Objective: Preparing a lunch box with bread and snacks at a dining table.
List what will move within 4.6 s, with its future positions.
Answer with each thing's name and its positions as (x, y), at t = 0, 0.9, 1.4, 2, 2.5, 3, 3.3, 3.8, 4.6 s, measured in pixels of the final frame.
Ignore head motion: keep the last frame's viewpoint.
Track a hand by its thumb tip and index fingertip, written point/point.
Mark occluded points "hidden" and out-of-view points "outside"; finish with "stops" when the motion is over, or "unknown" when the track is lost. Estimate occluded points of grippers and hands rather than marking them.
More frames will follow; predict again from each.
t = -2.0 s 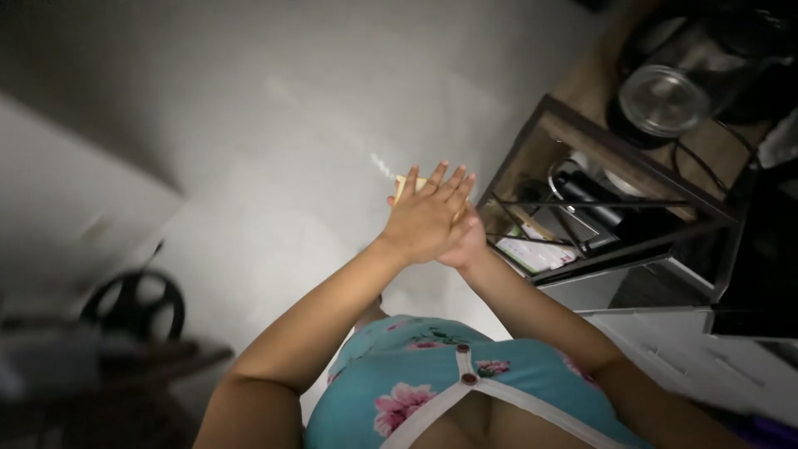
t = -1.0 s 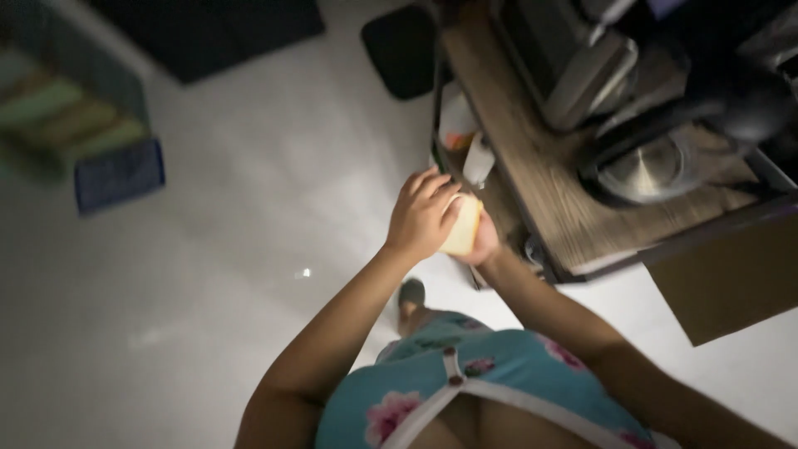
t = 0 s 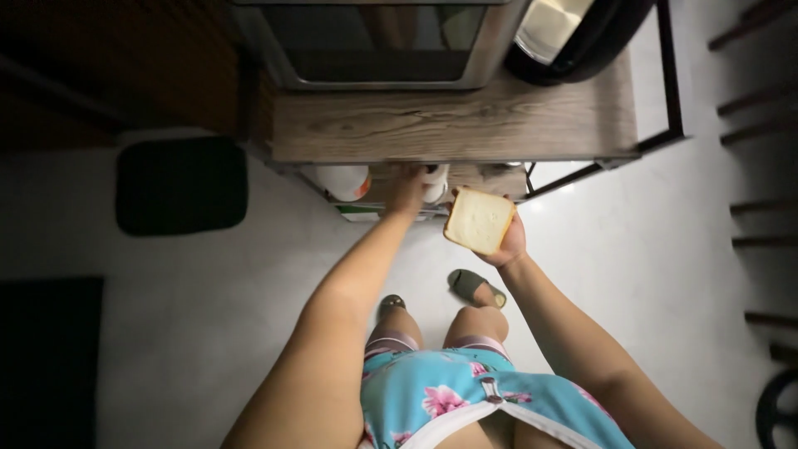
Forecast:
white bread sandwich: (479, 221) (483, 208) (473, 195) (469, 189) (468, 184) (472, 189) (497, 210) (469, 207) (782, 273)
white paper towel: hidden (442, 190) (423, 187) (420, 201) (411, 230) (386, 226) (440, 195) (397, 202) (594, 201)
left hand: (427, 185)/(424, 170) (446, 158)/(449, 139) (402, 189)/(399, 179) (392, 198)/(391, 185) (408, 210)/(401, 205) (382, 214)/(383, 213) (443, 184)/(433, 164) (394, 161)/(390, 158) (654, 185)/(633, 173)
right hand: (507, 192)/(466, 187) (514, 191)/(480, 179) (504, 177)/(474, 166) (499, 169)/(470, 159) (495, 163)/(465, 152) (499, 170)/(465, 159) (528, 190)/(488, 178) (501, 179)/(454, 173) outside

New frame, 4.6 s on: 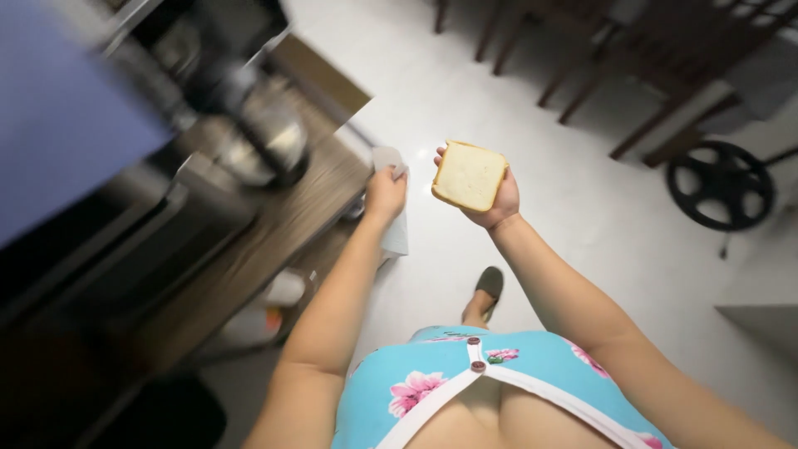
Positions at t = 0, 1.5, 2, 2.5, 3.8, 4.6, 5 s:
white bread sandwich: (470, 176) outside outside outside outside outside outside
white paper towel: (391, 206) outside outside outside outside outside outside
left hand: (405, 173)/(396, 173) outside outside outside outside outside outside
right hand: (493, 155)/(453, 143) outside outside outside outside outside outside

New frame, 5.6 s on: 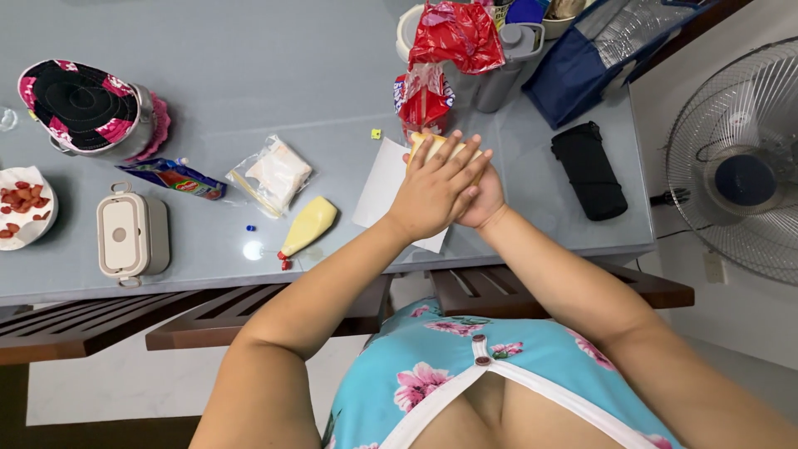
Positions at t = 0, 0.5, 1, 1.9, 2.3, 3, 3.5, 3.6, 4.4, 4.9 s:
white bread sandwich: (441, 162) (444, 158) (441, 154) (421, 197) (428, 202) (419, 194) stops
white paper towel: (394, 195) (394, 195) (394, 195) (394, 195) (394, 195) (394, 195) (394, 195) (394, 195) (416, 186) (413, 179)
left hand: (474, 190)/(488, 152) (474, 179)/(484, 138) (470, 178)/(486, 143) (411, 191)/(408, 188) (419, 195)/(415, 193) (416, 181)/(412, 178) (416, 183)/(411, 174) (415, 182)/(410, 174) (374, 181)/(368, 179) (395, 193)/(397, 181)
right hand: (473, 138)/(424, 132) (467, 127)/(417, 123) (466, 127)/(416, 123) (453, 175)/(431, 184) (438, 192)/(437, 189) (431, 198)/(431, 201) (422, 205)/(426, 215) (421, 202)/(426, 214) (453, 209)/(466, 211) (437, 195)/(440, 171)

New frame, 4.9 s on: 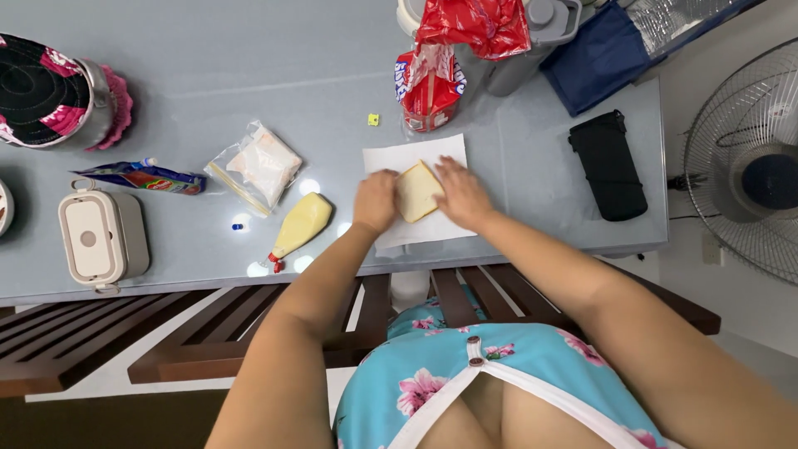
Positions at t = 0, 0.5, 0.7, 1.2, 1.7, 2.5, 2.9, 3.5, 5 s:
white paper towel: (418, 190) (415, 188) (418, 188) (425, 193) (418, 201) (417, 199) (418, 201) (424, 201) (384, 224)
left hand: (395, 193)/(397, 178) (379, 176)/(351, 160) (380, 164)/(373, 164) (402, 194)/(407, 185) (403, 198)/(405, 193) (411, 188)/(401, 192) (398, 191)/(405, 185) (416, 199)/(393, 168) (405, 215)/(385, 185)
right hand: (440, 194)/(444, 167) (440, 186)/(457, 156) (456, 166)/(473, 146) (443, 160)/(448, 158) (418, 199)/(414, 189) (420, 214)/(409, 190) (413, 201)/(417, 192) (419, 189)/(424, 185) (387, 196)/(395, 202)

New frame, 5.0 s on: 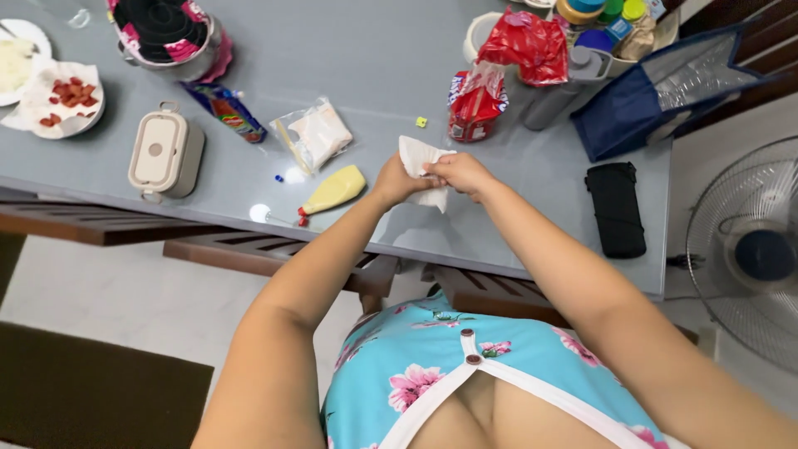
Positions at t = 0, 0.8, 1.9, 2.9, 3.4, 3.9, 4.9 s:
white paper towel: (424, 171) (262, 156) (268, 163) (369, 151) (414, 179) (413, 179) (420, 197)
clear zip bag with wrapped food: (313, 135) (313, 135) (324, 121) (395, 190) (420, 212) stops
left hand: (437, 183)/(426, 158) (259, 151)/(262, 144) (268, 154)/(270, 152) (369, 147)/(366, 137) (408, 190)/(408, 170) (407, 190)/(406, 170) (403, 202)/(411, 192)
right hand: (425, 167)/(430, 175) (289, 125)/(292, 144) (295, 130)/(297, 127) (422, 185)/(414, 166) (434, 223)/(428, 202) (442, 205)/(433, 199) (426, 208)/(426, 183)

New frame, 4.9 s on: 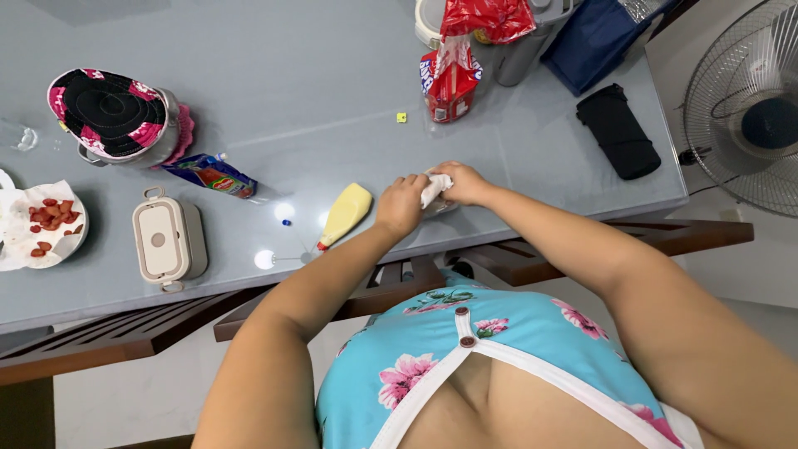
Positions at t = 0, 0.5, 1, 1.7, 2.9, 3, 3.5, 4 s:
white paper towel: (435, 188) (446, 187) (450, 190) (439, 189) (449, 179) (447, 180) (444, 176) (429, 180)
clear zip bag with wrapped food: (438, 202) (444, 200) (444, 196) (436, 191) (446, 184) (445, 184) (441, 173) (428, 180)
left hand: (421, 199)/(425, 186) (438, 196)/(441, 179) (440, 192)/(441, 183) (407, 189)/(423, 182) (440, 173)/(439, 175) (441, 175)/(439, 177) (438, 172)/(446, 162) (406, 185)/(397, 184)
right hand: (440, 196)/(431, 173) (454, 195)/(429, 168) (463, 183)/(436, 163) (454, 178)/(449, 170) (454, 172)/(440, 159) (453, 170)/(441, 157) (454, 160)/(445, 149) (452, 170)/(460, 164)

